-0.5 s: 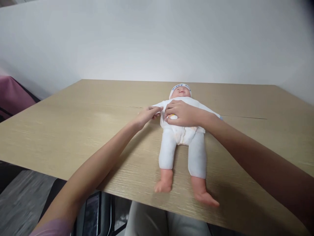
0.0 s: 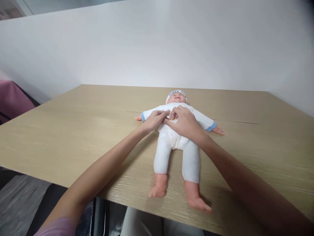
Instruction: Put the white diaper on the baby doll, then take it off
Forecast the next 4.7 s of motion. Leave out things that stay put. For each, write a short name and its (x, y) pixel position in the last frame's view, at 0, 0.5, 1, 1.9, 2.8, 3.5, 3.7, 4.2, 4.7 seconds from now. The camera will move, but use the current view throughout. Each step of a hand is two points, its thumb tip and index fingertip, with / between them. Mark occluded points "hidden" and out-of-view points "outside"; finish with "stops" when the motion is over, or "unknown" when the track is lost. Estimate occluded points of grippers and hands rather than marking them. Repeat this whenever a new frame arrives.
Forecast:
left hand: (172, 109)/(163, 120) (168, 115)/(165, 116) (175, 145)/(172, 148) (176, 148)/(170, 147) (175, 146)/(166, 135) (177, 148)/(171, 145) (176, 147)/(174, 141) (175, 145)/(175, 138) (174, 146)/(174, 139)
right hand: (164, 118)/(174, 120) (172, 115)/(177, 117) (185, 156)/(181, 157) (182, 152)/(183, 148) (184, 148)/(194, 142) (183, 146)/(188, 147) (184, 145)/(189, 144) (183, 145)/(188, 147) (186, 145)/(190, 143)

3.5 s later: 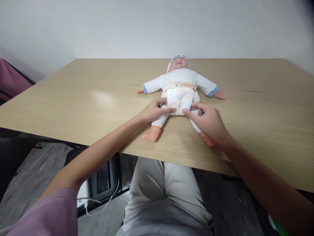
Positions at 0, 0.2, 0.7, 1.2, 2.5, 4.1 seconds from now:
baby doll in white outfit: (180, 89) (180, 89) (180, 89) (180, 89) (180, 91) outside
white diaper: (180, 98) (181, 98) (180, 99) (180, 99) (180, 100) outside
left hand: (177, 110)/(171, 110) (176, 108)/(174, 106) (175, 108)/(175, 103) (174, 108)/(174, 104) (161, 89)/(159, 78) unknown
right hand: (183, 109)/(188, 111) (184, 108)/(189, 109) (183, 108)/(188, 112) (186, 108)/(190, 108) (197, 91)/(204, 78) (207, 224)/(196, 214)

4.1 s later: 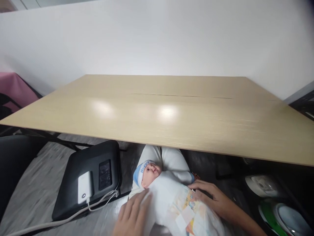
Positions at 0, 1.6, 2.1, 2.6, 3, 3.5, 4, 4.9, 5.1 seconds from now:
baby doll in white outfit: (174, 203) (173, 200) (171, 196) (164, 201) (162, 203) (167, 203) (163, 216) (186, 147) (180, 137)
white diaper: (191, 213) hidden hidden (174, 158) (174, 155) stops

